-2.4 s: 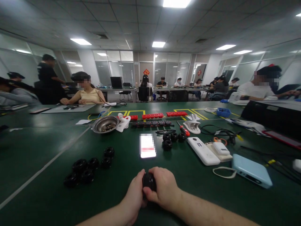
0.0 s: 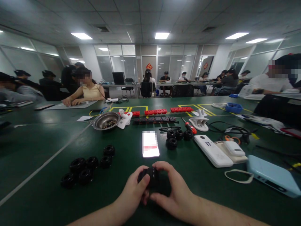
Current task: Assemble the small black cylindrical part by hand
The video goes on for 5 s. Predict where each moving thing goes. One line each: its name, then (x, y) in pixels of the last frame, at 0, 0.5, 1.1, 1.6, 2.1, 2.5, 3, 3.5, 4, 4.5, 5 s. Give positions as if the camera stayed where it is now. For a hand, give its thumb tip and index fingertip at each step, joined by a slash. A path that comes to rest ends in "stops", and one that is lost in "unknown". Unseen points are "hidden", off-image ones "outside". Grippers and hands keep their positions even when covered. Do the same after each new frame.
left hand: (151, 174)/(152, 175) (147, 165)/(153, 175) (152, 169)/(152, 170) (155, 176)/(153, 169) (152, 173)/(152, 167) (150, 167)/(151, 167) (151, 170)/(151, 166) (152, 171)/(152, 167) (155, 180)/(153, 171) (156, 183)/(154, 173) (154, 180)/(152, 172)
right hand: (156, 191)/(155, 169) (157, 187)/(152, 188) (157, 178)/(162, 176) (159, 169)/(156, 172) (160, 172)/(158, 169) (154, 181)/(153, 167) (154, 183)/(155, 169) (155, 174)/(155, 176) (156, 181)/(157, 179) (158, 177)/(161, 183) (157, 177)/(160, 182)

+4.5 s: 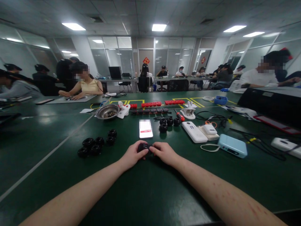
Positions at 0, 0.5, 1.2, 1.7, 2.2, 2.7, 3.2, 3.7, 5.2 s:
right hand: (150, 146)/(152, 151) (150, 146)/(152, 150) (148, 150)/(151, 153) (150, 147)/(151, 150) (148, 152)/(151, 150) (148, 152)/(150, 148) (148, 155)/(149, 148) (147, 158)/(147, 144) (149, 151)/(149, 147)

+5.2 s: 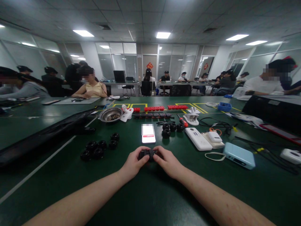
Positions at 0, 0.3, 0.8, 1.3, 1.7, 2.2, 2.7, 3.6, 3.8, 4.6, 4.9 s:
right hand: (151, 157)/(152, 154) (150, 164)/(151, 151) (150, 163)/(151, 155) (151, 161)/(152, 154) (152, 157)/(153, 157) (150, 161)/(152, 157) (151, 158)/(153, 158) (150, 159)/(154, 161) (149, 164)/(153, 154) (152, 154)/(155, 162) (149, 163)/(152, 157)

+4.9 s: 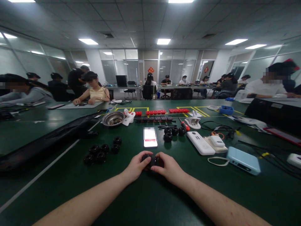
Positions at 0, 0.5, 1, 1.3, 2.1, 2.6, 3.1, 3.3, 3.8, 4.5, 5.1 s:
right hand: (152, 168)/(155, 162) (154, 159)/(159, 169) (150, 173)/(154, 159) (153, 161)/(158, 168) (153, 169)/(154, 158) (153, 169)/(153, 158) (152, 171)/(155, 161) (151, 168)/(155, 161) (153, 162)/(156, 166) (152, 169)/(155, 161) (152, 167)/(156, 165)

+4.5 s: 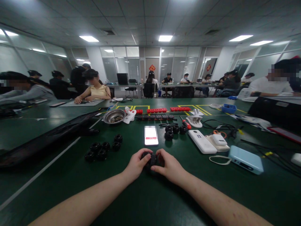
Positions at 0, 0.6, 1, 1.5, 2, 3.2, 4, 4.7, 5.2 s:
left hand: (151, 154)/(152, 153) (151, 155)/(153, 153) (153, 156)/(154, 153) (156, 163)/(155, 156) (155, 160)/(154, 154) stops
right hand: (152, 167)/(155, 158) (152, 165)/(157, 163) (152, 165)/(157, 163) (151, 166)/(158, 161) (152, 166)/(155, 157) (154, 167)/(155, 154) (155, 154)/(158, 163) (155, 156)/(156, 162) (157, 154)/(157, 161)

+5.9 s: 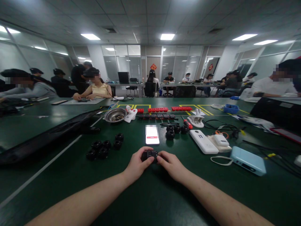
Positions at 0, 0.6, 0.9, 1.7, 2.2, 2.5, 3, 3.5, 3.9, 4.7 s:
right hand: (156, 157)/(155, 159) (158, 154)/(158, 162) (155, 162)/(156, 158) (155, 168)/(156, 156) (154, 164)/(157, 165) (153, 169)/(156, 158) (154, 167)/(157, 157) (156, 157)/(158, 164) (156, 163)/(155, 152) (156, 159)/(156, 158)

